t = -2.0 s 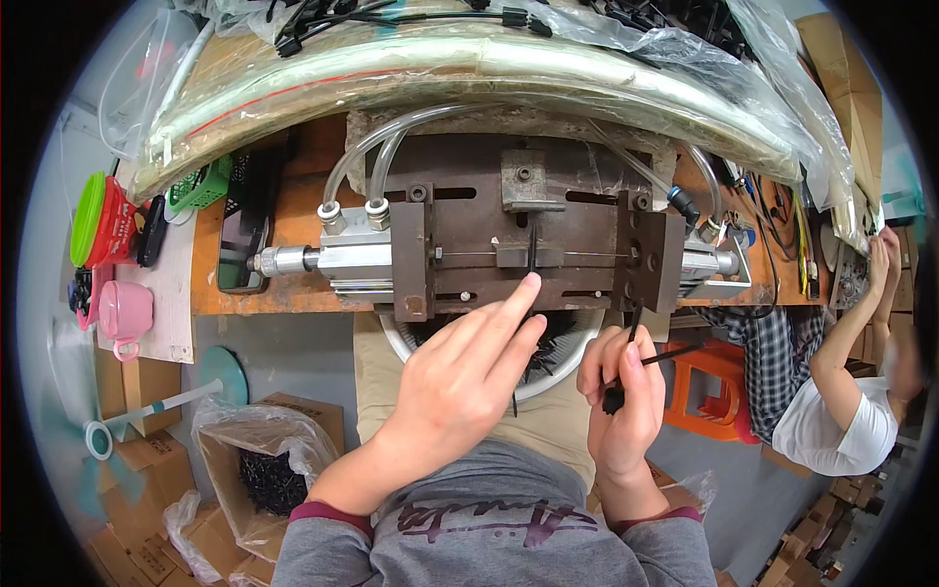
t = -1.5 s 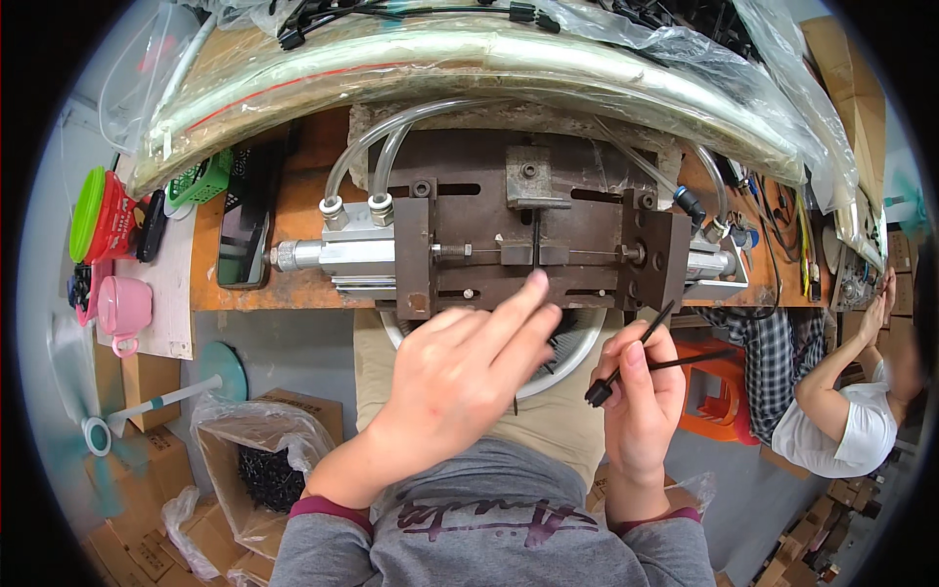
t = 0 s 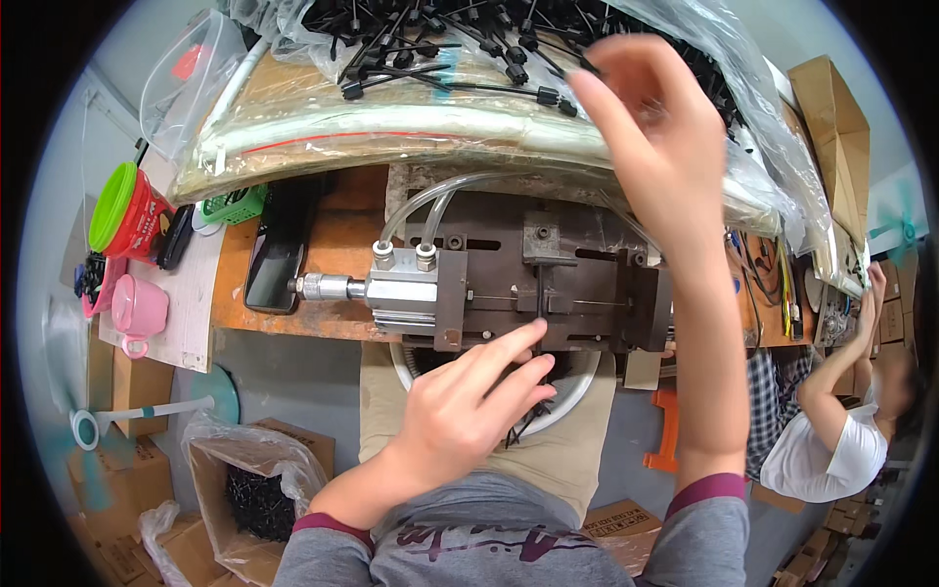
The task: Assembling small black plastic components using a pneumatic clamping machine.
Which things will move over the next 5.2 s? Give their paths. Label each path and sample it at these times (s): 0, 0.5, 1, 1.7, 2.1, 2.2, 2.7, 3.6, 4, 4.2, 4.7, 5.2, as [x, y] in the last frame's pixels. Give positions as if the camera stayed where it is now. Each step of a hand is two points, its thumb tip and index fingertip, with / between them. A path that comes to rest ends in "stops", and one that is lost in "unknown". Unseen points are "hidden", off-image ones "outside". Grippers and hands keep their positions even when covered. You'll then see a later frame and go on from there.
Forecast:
bunch of black plastic stems: hidden [503, 54] [601, 34] [665, 137] [633, 255] [647, 281] [672, 368] [675, 384] [673, 391] [665, 398] [624, 409] [630, 402]
black plastic stem with cap: hidden hidden hidden hidden hidden hidden hidden [547, 403] [543, 301] [543, 296] [543, 309] hidden
left hand: [540, 395]/[541, 361] [542, 374]/[539, 353] [544, 374]/[540, 354] [565, 406]/[554, 325] [542, 393]/[557, 366] [515, 401]/[522, 382] [530, 414]/[538, 406] [511, 456]/[532, 434] [528, 377]/[539, 353] [532, 374]/[541, 347] [547, 393]/[560, 361] [529, 397]/[542, 367]
right hand: [579, 112]/[596, 88] [491, 69]/[493, 45] [582, 38]/[582, 16] [662, 86]/[614, 74] [640, 246]/[604, 203] [655, 277]/[621, 234] [685, 367]/[662, 335] [683, 387]/[654, 357] [684, 395]/[648, 373] [676, 406]/[640, 393] [619, 415]/[608, 419] [632, 397]/[618, 391]

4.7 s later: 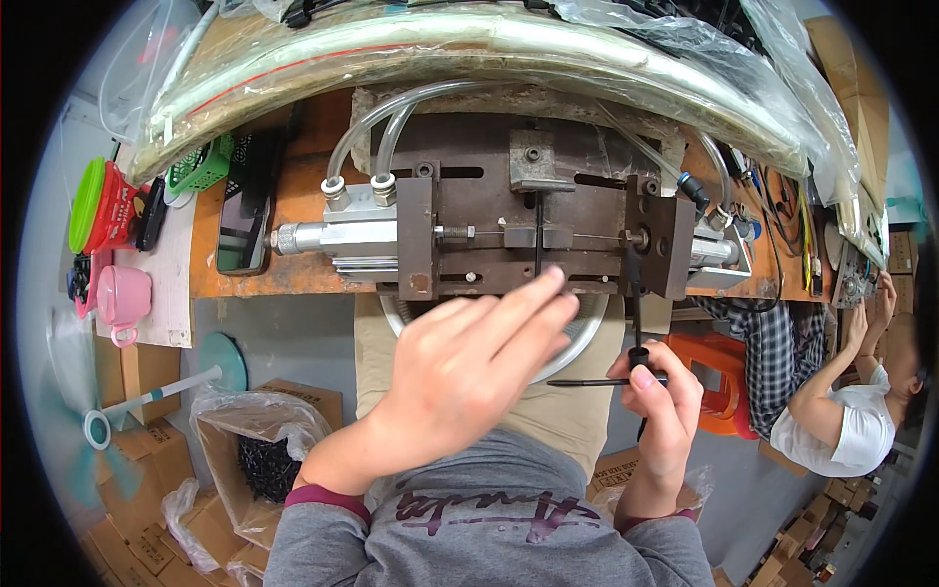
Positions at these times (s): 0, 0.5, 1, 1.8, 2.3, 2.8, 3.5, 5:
bunch of black plastic stems: [637, 367] [643, 360] [657, 351] [663, 369] hidden hidden hidden hidden
black plastic stem with cap: hidden [534, 261] [538, 231] hidden hidden hidden hidden hidden
black plastic stem with cap: hidden hidden hidden hidden [658, 398] [557, 304] [550, 247] [541, 228]
black plastic stem with cap: hidden hidden hidden hidden outside outside outside [587, 33]
left hand: [546, 348]/[561, 310] [526, 351]/[539, 317] [528, 321]/[538, 290] [530, 331]/[540, 300] [586, 413]/[590, 347] [529, 354]/[533, 332] [529, 321]/[531, 305] [516, 325]/[507, 320]
right hand: [631, 374]/[618, 377] [646, 354]/[630, 345] [665, 351]/[663, 310] [681, 379]/[657, 323] [618, 383]/[715, 339] outside outside [526, 16]/[610, 27]

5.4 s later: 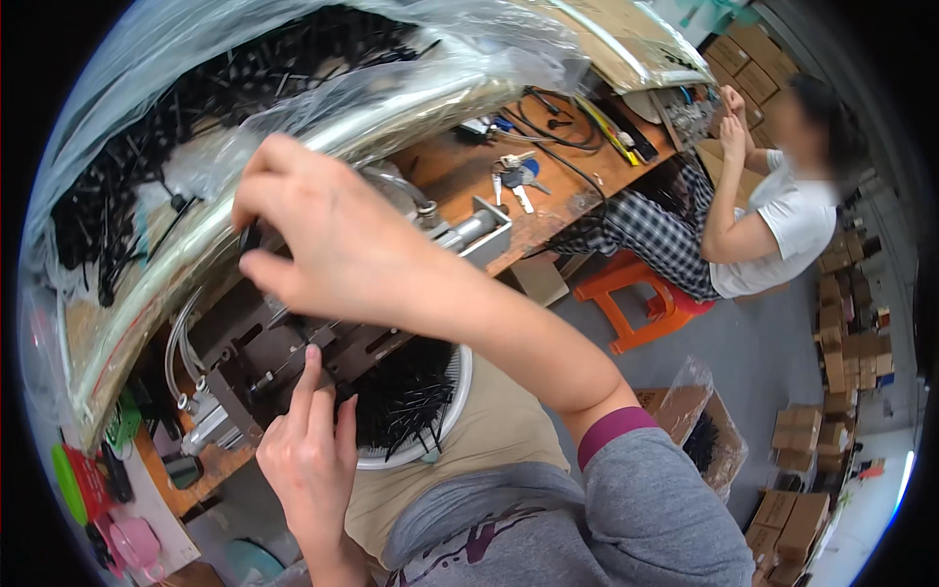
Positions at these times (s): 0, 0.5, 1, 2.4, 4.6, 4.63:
black plastic stem with cap: [251, 238] [326, 354] [335, 340] hidden hidden hidden
bunch of black plastic stems: hidden hidden hidden [310, 80] [284, 25] [283, 26]
left hand: [341, 404]/[326, 408] [347, 462]/[310, 457] [184, 321]/[164, 297] [333, 437]/[303, 401] [403, 458]/[354, 410] [404, 457]/[346, 402]
right hand: [258, 256]/[255, 224] [343, 376]/[341, 346] [392, 412]/[374, 390] [334, 100]/[287, 70] [257, 42]/[263, 39] [259, 43]/[261, 43]

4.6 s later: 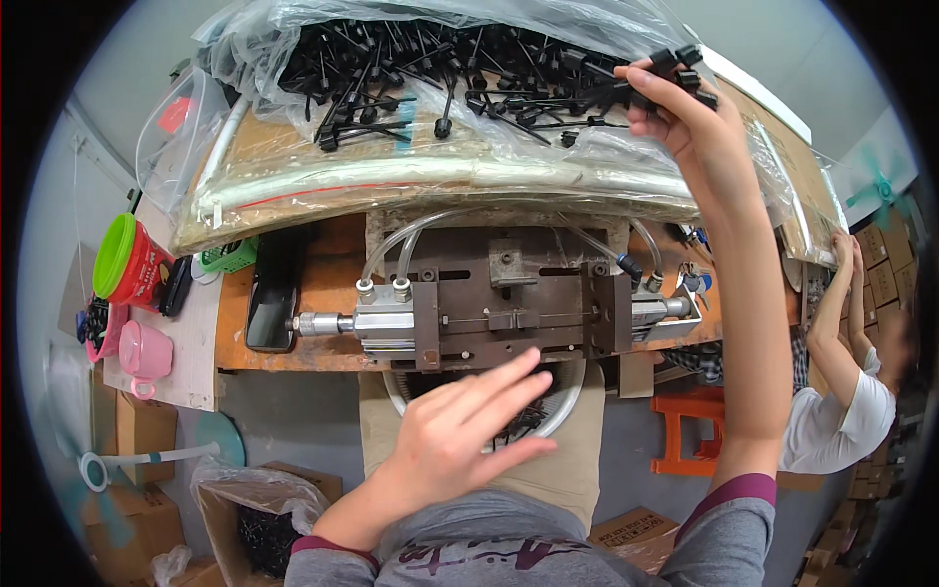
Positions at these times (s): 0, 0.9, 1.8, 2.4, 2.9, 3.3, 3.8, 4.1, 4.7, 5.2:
bunch of black plastic stems: [660, 82] [654, 347] [599, 370] [572, 373] [610, 376] [571, 387] [575, 375] [602, 376] [598, 383] [603, 363]
black plastic stem with cap: hidden [515, 347] [512, 318] hidden hidden hidden hidden hidden hidden hidden
black plastic stem with cap: hidden hidden hidden [525, 351] [514, 313] [512, 332] hidden hidden hidden hidden
black plastic stem with cap: hidden hidden hidden hidden hidden hidden [531, 380] [518, 336] [514, 317] hidden
left hand: [543, 447]/[541, 379] [512, 412]/[519, 388] [509, 385]/[512, 365] [524, 423]/[528, 387] [514, 385]/[519, 361] [542, 423]/[545, 388] [531, 429]/[542, 392] [502, 404]/[523, 374] [503, 391]/[515, 364] [506, 403]/[517, 379]
right hand: [643, 81]/[629, 74] [650, 351]/[651, 334] [581, 386]/[592, 363] [568, 388]/[565, 359] [582, 373]/[601, 362] [557, 399]/[565, 363] [556, 379]/[562, 359] [582, 363]/[594, 355] [586, 373]/[592, 365] [577, 367]/[590, 353]

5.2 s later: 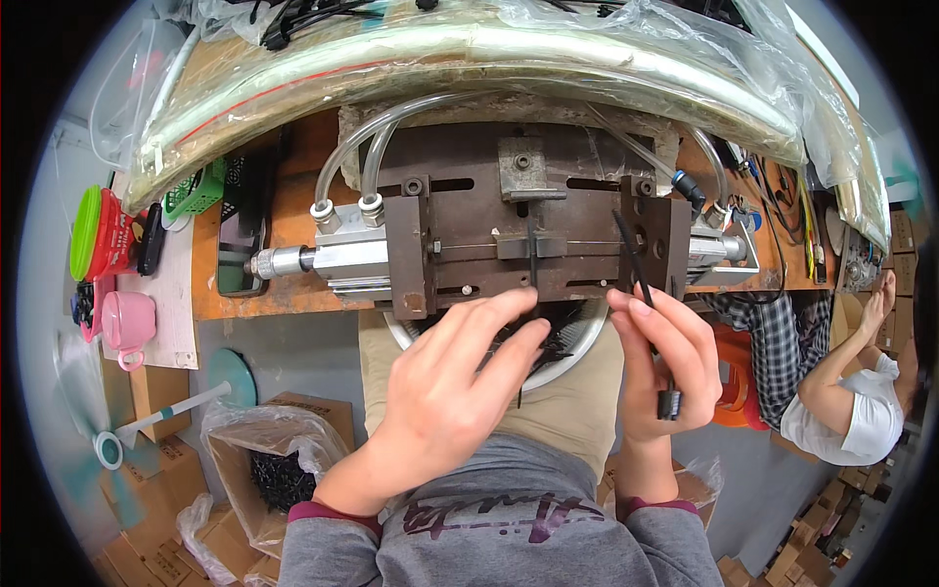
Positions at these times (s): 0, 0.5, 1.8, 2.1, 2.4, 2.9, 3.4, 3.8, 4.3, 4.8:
bunch of black plastic stems: [648, 316] [669, 349] hidden hidden hidden hidden hidden hidden hidden hidden
black plastic stem with cap: [533, 267] [533, 242] hidden hidden hidden hidden hidden hidden hidden hidden
black plastic stem with cap: hidden hidden [646, 354] [590, 294] [535, 242] [535, 236] [514, 339] [489, 345] hidden hidden
left hand: [520, 355]/[535, 328] [524, 336]/[532, 304] [519, 334]/[531, 303] [518, 353]/[528, 320] [534, 467]/[531, 416] outside unknown
right hand: [614, 315]/[634, 302] [654, 340]/[648, 300] [584, 390]/[639, 350] [577, 340]/[592, 315] [542, 332]/[547, 317] [552, 323]/[550, 309] [523, 390]/[526, 379] [496, 408]/[500, 396] [528, 378]/[535, 353] outside

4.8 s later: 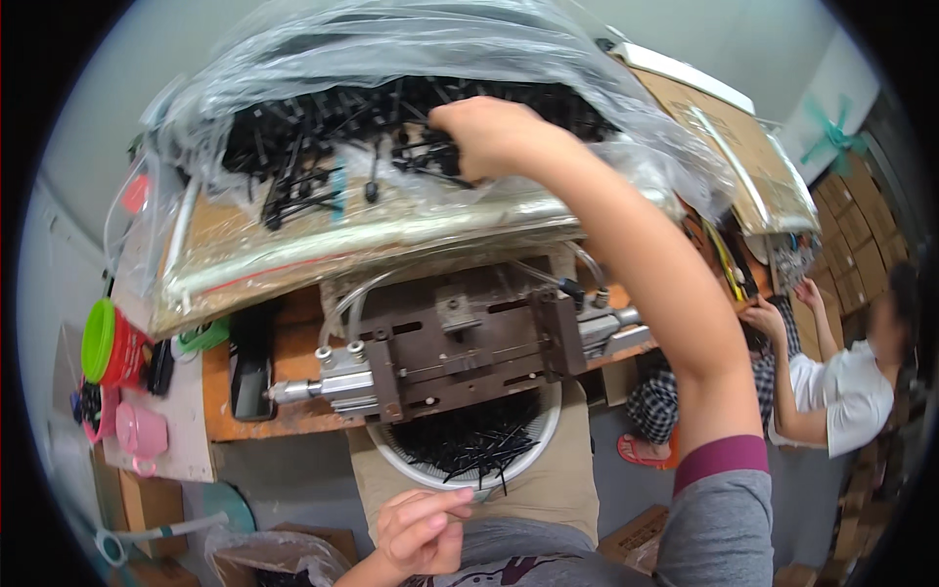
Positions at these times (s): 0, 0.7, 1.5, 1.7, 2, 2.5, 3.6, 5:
bunch of black plastic stems: [443, 144] [495, 86] [534, 369] [571, 368] [575, 384] [571, 393] [566, 386] [541, 414]
black plastic stem with cap: hidden hidden [500, 404] [468, 376] [470, 357] [466, 363] [455, 360] hidden
left hand: [454, 523]/[434, 512] [431, 502]/[414, 480] [481, 465]/[489, 437] [478, 448]/[474, 422] [484, 422]/[481, 401] [485, 436]/[485, 395] [466, 423]/[462, 406] [474, 491]/[475, 454]
right hand: [474, 159]/[442, 126] [479, 110]/[480, 91] [516, 374]/[516, 355] [558, 364]/[564, 349] [577, 374]/[580, 365] [568, 382]/[568, 378] [575, 371]/[566, 371] [547, 401]/[536, 406]

